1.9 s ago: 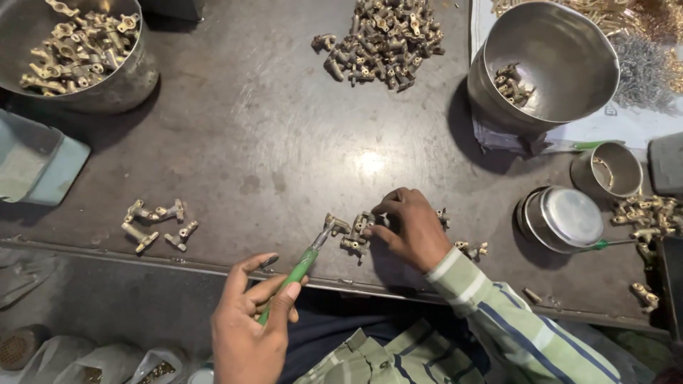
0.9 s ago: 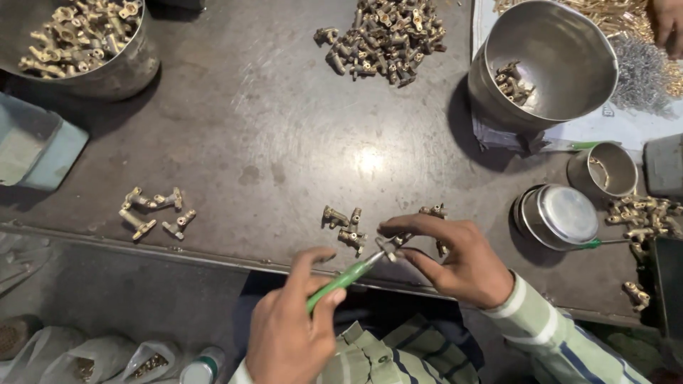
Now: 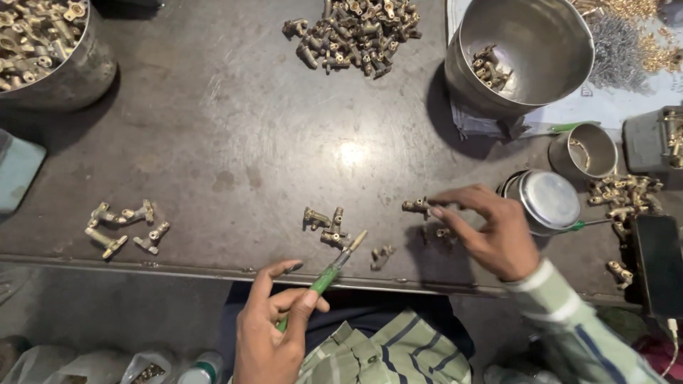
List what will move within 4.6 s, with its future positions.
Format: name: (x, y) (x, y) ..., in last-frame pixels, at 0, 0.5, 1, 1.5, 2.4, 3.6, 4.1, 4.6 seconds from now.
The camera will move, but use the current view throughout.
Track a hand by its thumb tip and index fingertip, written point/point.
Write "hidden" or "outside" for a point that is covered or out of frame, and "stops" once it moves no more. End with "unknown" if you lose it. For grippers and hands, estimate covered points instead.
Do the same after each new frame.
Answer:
green-handled tool: (322, 283) (327, 286) (354, 286) (371, 273) (364, 278) (361, 287) (375, 293) (283, 279)
brass valve body: (444, 234) (440, 232) (435, 230) (412, 249) (410, 249) (451, 246) (429, 268) hidden
left hand: (310, 289)/(297, 261) (318, 295)/(304, 261) (348, 294)/(334, 259) (354, 293)/(355, 263) (333, 303)/(358, 274) (354, 296)/(341, 258) (368, 304)/(364, 260) (277, 291)/(252, 254)
right hand: (441, 212)/(436, 200) (426, 254)/(421, 232) (453, 231)/(442, 225) (435, 250)/(411, 234) (421, 242)/(410, 235) (462, 231)/(451, 231) (433, 254)/(425, 255) (359, 234)/(343, 211)

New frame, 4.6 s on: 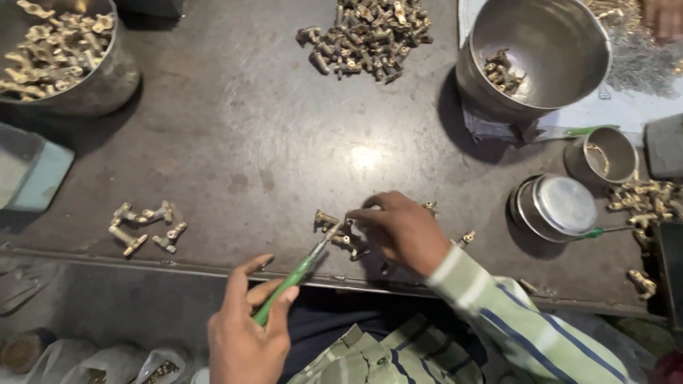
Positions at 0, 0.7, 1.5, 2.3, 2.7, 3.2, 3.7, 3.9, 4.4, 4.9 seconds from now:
green-handled tool: (295, 276) (376, 284) (369, 273) (355, 301) (474, 310) (478, 325) (472, 313) (466, 310) (462, 302) (341, 258)
brass valve body: (353, 225) (439, 209) (424, 241) hidden hidden hidden hidden hidden hidden (425, 217)
left hand: (288, 288)/(265, 251) (364, 302)/(365, 262) (366, 288)/(380, 261) (336, 299)/(326, 262) (369, 306)/(356, 241) (346, 291)/(393, 231) (386, 298)/(381, 224) (365, 266)/(371, 203) (354, 274)/(383, 220) (320, 270)/(306, 246)
right hand: (370, 235)/(355, 212) (448, 213)/(440, 198) (429, 240)/(420, 243) (410, 253)/(390, 236) (445, 264)/(424, 232) (448, 286)/(421, 257) (450, 260)/(413, 241) (443, 258)/(405, 237) (442, 247)/(403, 234) (446, 207)/(420, 195)

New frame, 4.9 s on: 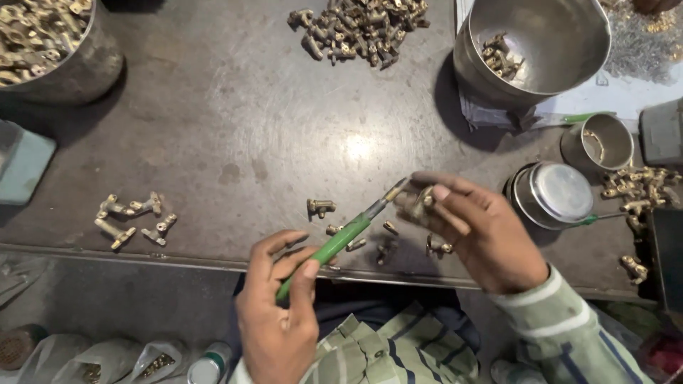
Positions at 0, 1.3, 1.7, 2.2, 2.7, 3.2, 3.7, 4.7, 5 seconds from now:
green-handled tool: (333, 246) (350, 261) (378, 277) (384, 250) (370, 270) (377, 282) (379, 248) (369, 262) (370, 247)
brass valve body: (418, 203) (420, 211) (429, 214) (423, 212) hidden hidden hidden hidden hidden
brass valve body: hidden hidden hidden hidden (450, 220) (435, 229) (424, 218) (429, 215) (425, 213)
left hand: (311, 258)/(297, 234) (332, 266)/(323, 238) (357, 286)/(362, 275) (373, 258)/(371, 233) (366, 275)/(356, 236) (359, 285)/(365, 256) (355, 269)/(358, 245) (357, 274)/(350, 241) (341, 268)/(349, 244)
right hand: (440, 192)/(413, 180) (440, 222)/(421, 188) (440, 212)/(426, 196) (442, 199)/(430, 195) (471, 211)/(455, 198) (450, 230)/(433, 216) (445, 210)/(431, 197) (443, 227)/(433, 198) (453, 205)/(434, 186)

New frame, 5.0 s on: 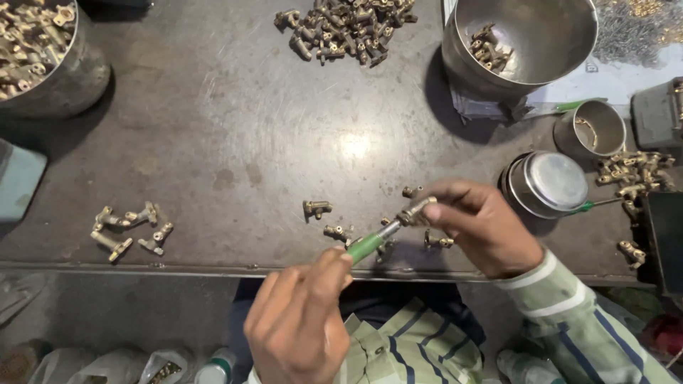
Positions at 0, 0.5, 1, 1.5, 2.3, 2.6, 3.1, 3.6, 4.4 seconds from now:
green-handled tool: (361, 250) (350, 243) (260, 264) (281, 268) (329, 293) (295, 319) (355, 284) (363, 281) (403, 253)
brass valve body: (316, 208) (316, 208) (316, 208) (342, 204) (361, 258) (328, 282) (395, 236) hidden hidden
brass valve body: (416, 211) (485, 142) hidden hidden hidden hidden hidden hidden hidden
left hand: (333, 272)/(338, 248) (347, 251)/(326, 209) (254, 277)/(230, 254) (276, 276)/(255, 249) (314, 315)/(310, 269) (281, 335)/(277, 305) (345, 294)/(336, 256) (347, 285)/(336, 247) (387, 282)/(363, 239)
right hand: (443, 202)/(424, 184) (508, 144)/(498, 138) (369, 181)/(365, 171) (355, 214)/(344, 200) (370, 264)/(353, 256) (397, 217)/(386, 226) (403, 232)/(388, 212) (479, 185)/(462, 188) (431, 225)/(399, 218)

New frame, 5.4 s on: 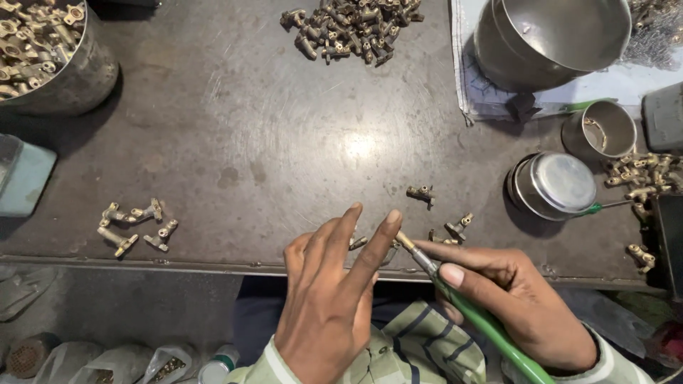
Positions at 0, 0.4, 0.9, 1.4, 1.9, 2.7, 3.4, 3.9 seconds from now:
green-handled tool: (477, 318) (481, 314) (472, 306) (340, 255) (380, 249) (360, 258) (381, 264) (371, 265)
left hand: (366, 276)/(394, 213) (368, 280)/(384, 215) (375, 281)/(379, 215) (327, 268)/(312, 239) (337, 284)/(363, 246) (346, 271)/(337, 243) (361, 275)/(362, 245) (362, 270)/(355, 231)
right hand: (449, 273)/(421, 249) (452, 266)/(421, 240) (451, 249)/(412, 228) (464, 190)/(440, 182) (449, 195)/(417, 186) (440, 207)/(424, 192) (443, 211)/(432, 201) (445, 209)/(422, 188)

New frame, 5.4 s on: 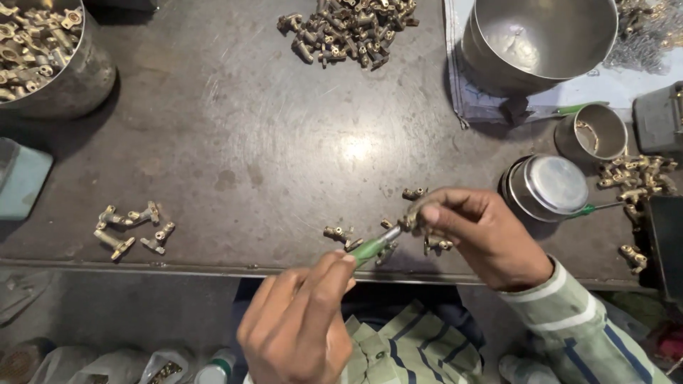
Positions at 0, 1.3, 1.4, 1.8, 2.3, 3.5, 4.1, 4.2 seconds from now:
green-handled tool: (364, 253) (277, 273) (285, 270) (296, 271) (343, 270) (307, 303) (353, 259) (367, 272)
brass valve body: (336, 233) (336, 233) (333, 229) (365, 206) (377, 241) (336, 255) (373, 212) hidden
left hand: (341, 275)/(342, 253) (276, 283)/(251, 255) (286, 277)/(261, 252) (297, 276)/(272, 249) (329, 282)/(319, 250) (302, 306)/(293, 290) (338, 269)/(316, 231) (355, 282)/(318, 233)
right hand: (432, 216)/(417, 214) (359, 225)/(351, 212) (344, 237)/(334, 222) (375, 196)/(377, 195) (387, 228)/(389, 216) (407, 212)/(394, 219) (430, 211)/(407, 209) (406, 257)/(385, 253)

